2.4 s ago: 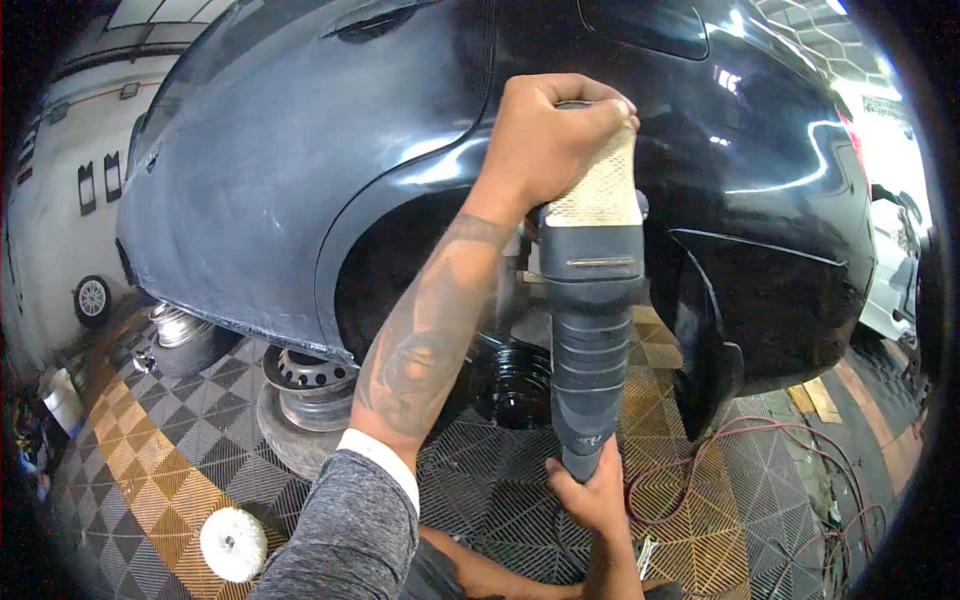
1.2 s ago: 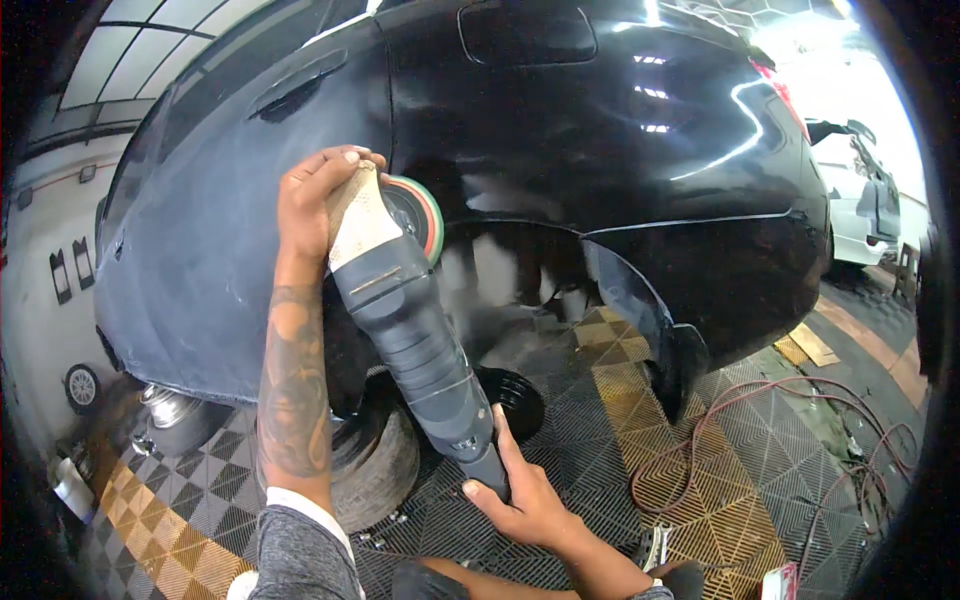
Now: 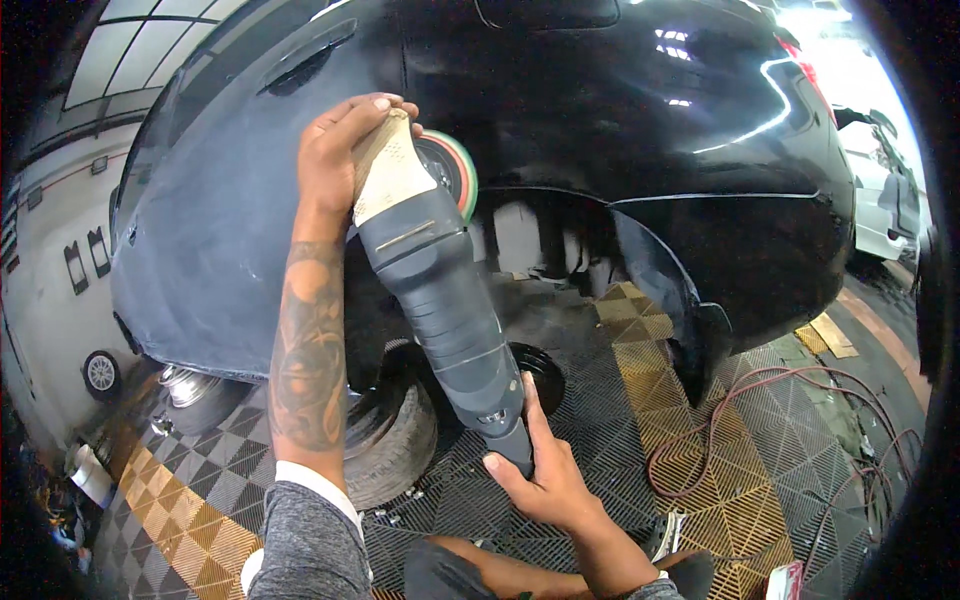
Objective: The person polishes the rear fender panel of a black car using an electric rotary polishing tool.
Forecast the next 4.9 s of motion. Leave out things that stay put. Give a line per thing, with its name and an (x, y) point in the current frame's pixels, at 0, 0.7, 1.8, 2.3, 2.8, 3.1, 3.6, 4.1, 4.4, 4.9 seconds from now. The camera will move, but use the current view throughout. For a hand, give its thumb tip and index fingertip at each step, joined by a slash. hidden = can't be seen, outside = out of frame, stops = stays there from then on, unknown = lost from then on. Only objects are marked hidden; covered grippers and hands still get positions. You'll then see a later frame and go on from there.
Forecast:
dark gray electric rotary polisher: (430, 279) (579, 277) (463, 290) (575, 278) (394, 295) (408, 280) (577, 256) (541, 267) (421, 291) (427, 286)
left hand: (376, 103)/(399, 101) (575, 92)/(574, 97) (420, 118)/(440, 118) (566, 94)/(570, 102) (331, 138)/(353, 134) (350, 119)/(372, 117) (556, 80)/(560, 72) (505, 78)/(516, 85) (346, 132)/(372, 127) (350, 126)/(377, 122)
right hand: (489, 460)/(535, 374) (568, 462)/(616, 396) (500, 465)/(550, 381) (566, 457)/(595, 404) (476, 467)/(509, 371) (484, 474)/(517, 379) (584, 471)/(624, 387) (566, 460)/(607, 376) (501, 453)/(538, 361) (501, 458)/(536, 365)

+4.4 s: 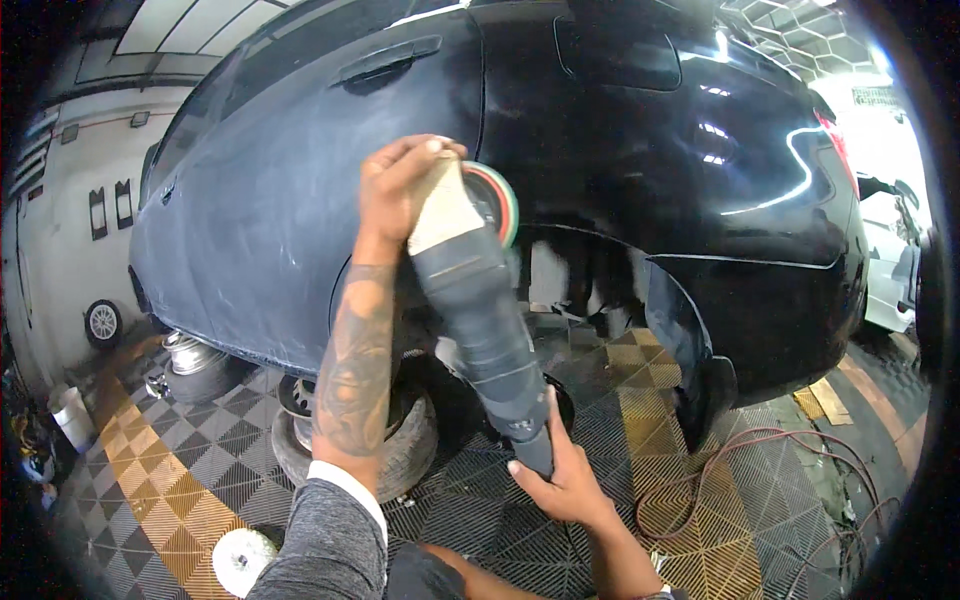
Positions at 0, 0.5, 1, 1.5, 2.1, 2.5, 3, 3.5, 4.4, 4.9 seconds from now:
dark gray electric rotary polisher: (473, 304) (480, 301) (618, 280) (465, 277) (646, 272) (570, 267) (504, 296) (607, 313) (599, 309) (464, 303)
left hand: (429, 145)/(450, 145) (433, 140)/(455, 141) (614, 111)/(621, 119) (435, 112)/(455, 112) (650, 119)/(643, 108) (567, 123)/(569, 102) (484, 126)/(499, 129) (636, 143)/(640, 149) (620, 143)/(623, 150) (425, 150)/(445, 149)
right hand: (515, 465)/(562, 386) (516, 470)/(560, 389) (597, 477)/(624, 416) (509, 466)/(552, 379) (614, 474)/(640, 415) (565, 471)/(612, 392) (518, 481)/(569, 397) (565, 490)/(615, 414) (560, 481)/(586, 433) (498, 467)/(537, 388)

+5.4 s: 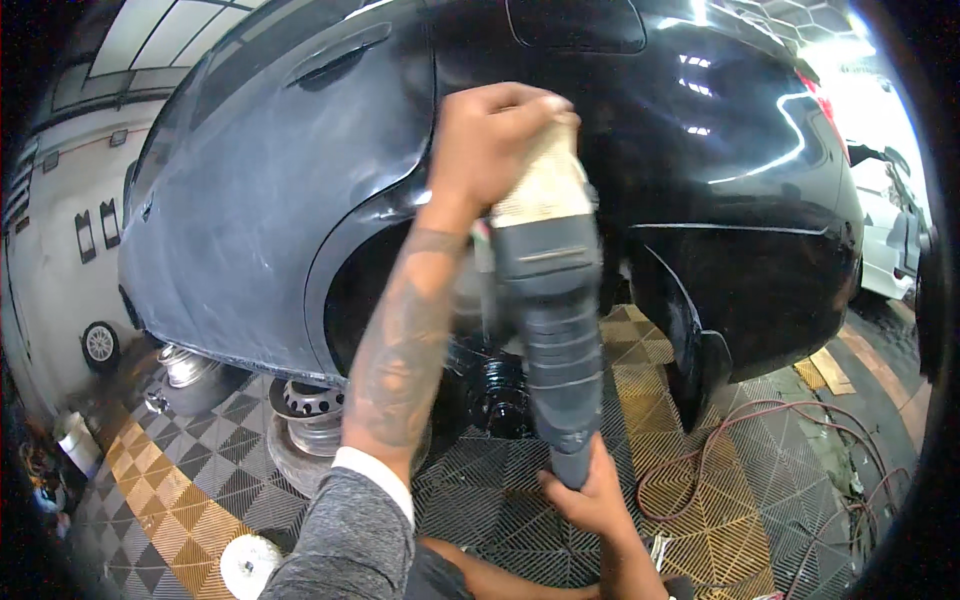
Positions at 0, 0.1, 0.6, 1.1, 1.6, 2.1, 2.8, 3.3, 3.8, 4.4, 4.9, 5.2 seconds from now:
dark gray electric rotary polisher: (550, 288) (603, 287) (505, 279) (413, 284) (554, 281) (462, 281) (607, 266) (535, 260) (434, 256) (610, 255) (436, 261) (450, 262)
left hand: (557, 108)/(561, 112) (613, 107)/(611, 113) (475, 104)/(491, 106) (352, 134)/(375, 131) (544, 96)/(554, 101) (413, 108)/(436, 108) (601, 97)/(597, 92) (500, 90)/(518, 90) (376, 100)/(402, 97) (585, 68)/(604, 77) (370, 108)/(397, 100) (386, 104)/(414, 98)
right hand: (542, 478)/(574, 410) (562, 479)/(586, 425) (525, 464)/(566, 381) (476, 459)/(512, 370) (549, 479)/(579, 409) (508, 462)/(548, 373) (587, 473)/(622, 402) (561, 452)/(585, 392) (497, 453)/(538, 361) (610, 457)/(636, 383) (505, 445)/(545, 358) (508, 455)/(550, 367)

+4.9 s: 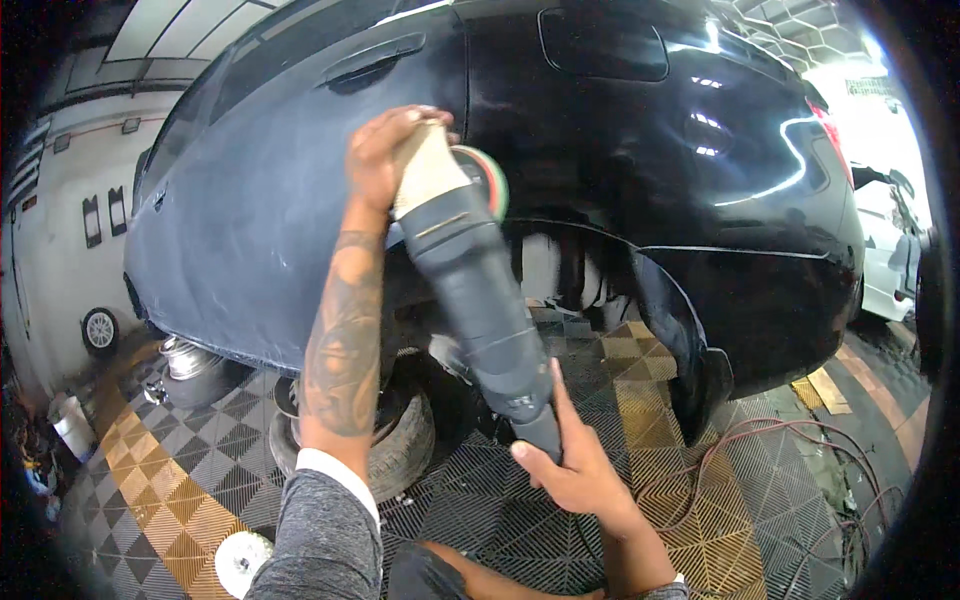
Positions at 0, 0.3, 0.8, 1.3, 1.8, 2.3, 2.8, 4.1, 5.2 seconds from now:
dark gray electric rotary polisher: (466, 270) (480, 271) (628, 287) (468, 286) (481, 301) (586, 306) (593, 304) (537, 303) (660, 290)
left hand: (408, 117)/(433, 111) (424, 115)/(449, 111) (631, 115)/(642, 125) (415, 133)/(440, 129) (434, 140)/(458, 137) (607, 139)/(617, 147) (620, 136)/(626, 143) (535, 133)/(549, 137) (681, 129)/(684, 138)
right hand: (522, 448)/(562, 367) (524, 458)/(566, 375) (609, 462)/(622, 421) (510, 457)/(551, 367) (515, 474)/(550, 386) (557, 486)/(604, 401) (556, 494)/(603, 408) (533, 484)/(582, 398) (609, 484)/(629, 434)

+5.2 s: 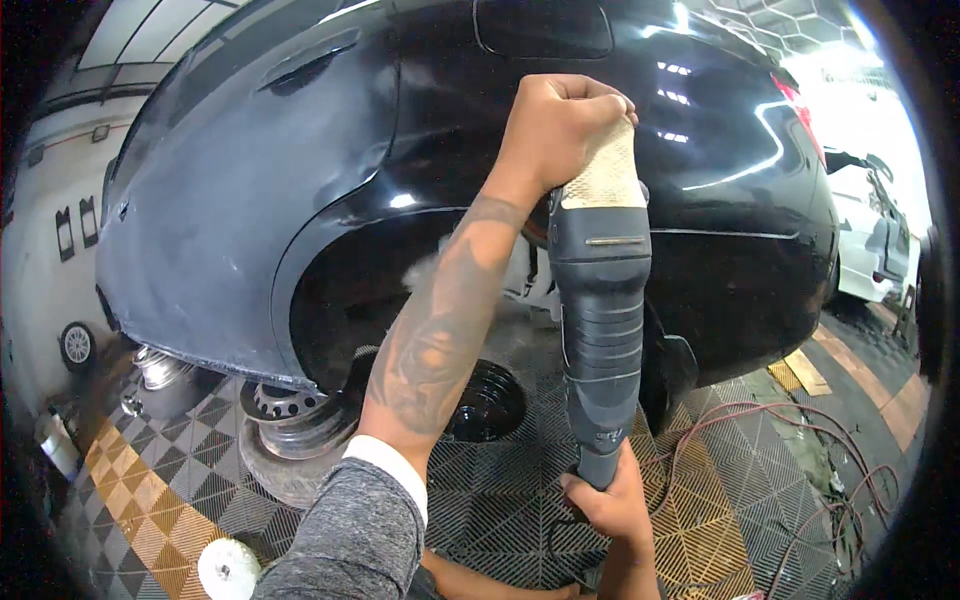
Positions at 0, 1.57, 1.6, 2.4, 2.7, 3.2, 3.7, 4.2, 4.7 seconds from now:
dark gray electric rotary polisher: (602, 277) (566, 256) (550, 254) (501, 301) (513, 303) (561, 302) (466, 289) (525, 294) (570, 286)
left hand: (619, 103)/(625, 113) (549, 78)/(566, 83) (530, 77)/(547, 81) (483, 119)/(506, 122) (514, 118)/(534, 122) (605, 132)/(614, 142) (479, 108)/(498, 113) (599, 136)/(607, 139) (603, 108)/(613, 115)
right hand: (563, 482)/(583, 429) (567, 465)/(586, 404) (559, 464)/(580, 397) (513, 482)/(554, 392) (516, 480)/(560, 392) (522, 480)/(561, 400) (459, 455)/(505, 372) (474, 440)/(507, 380) (531, 490)/(572, 403)

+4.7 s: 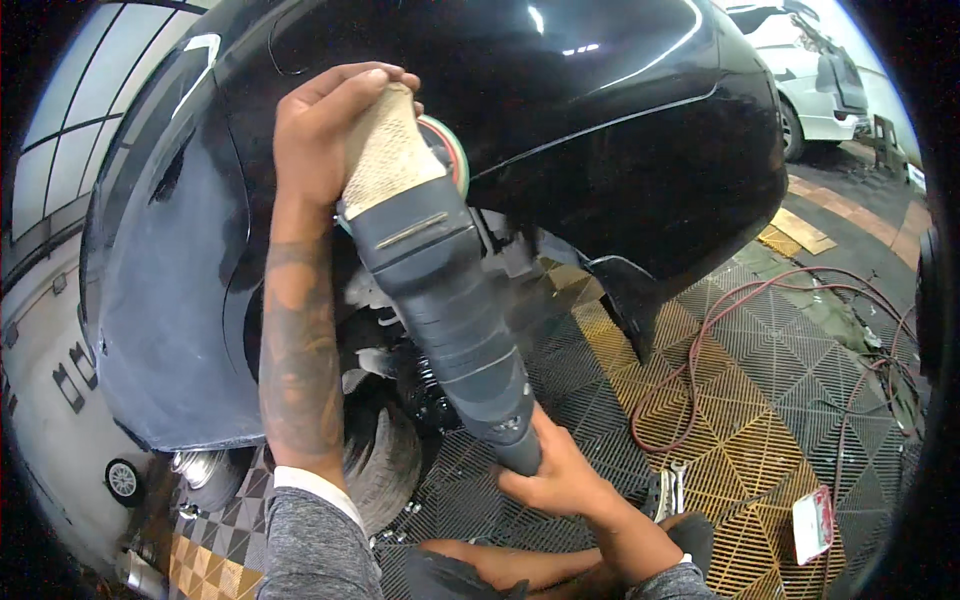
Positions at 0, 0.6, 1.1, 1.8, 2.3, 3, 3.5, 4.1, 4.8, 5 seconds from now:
dark gray electric rotary polisher: (427, 264) (398, 254) (450, 226) (423, 240) (349, 268) (470, 233) (492, 244) (293, 325) (464, 247) (387, 261)
left hand: (375, 73)/(402, 71) (329, 78)/(360, 72) (396, 49)/(412, 43) (351, 67)/(370, 61) (263, 124)/(289, 105) (377, 62)/(401, 65) (393, 75)/(413, 76) (199, 237)/(216, 218) (364, 82)/(385, 80) (284, 122)/(314, 113)
right hand: (500, 471)/(515, 370) (485, 452)/(498, 354) (511, 438)/(522, 377) (492, 447)/(542, 337) (457, 440)/(489, 331) (557, 428)/(575, 332) (573, 422)/(585, 337) (429, 444)/(431, 344) (551, 432)/(566, 346) (510, 427)/(527, 320)

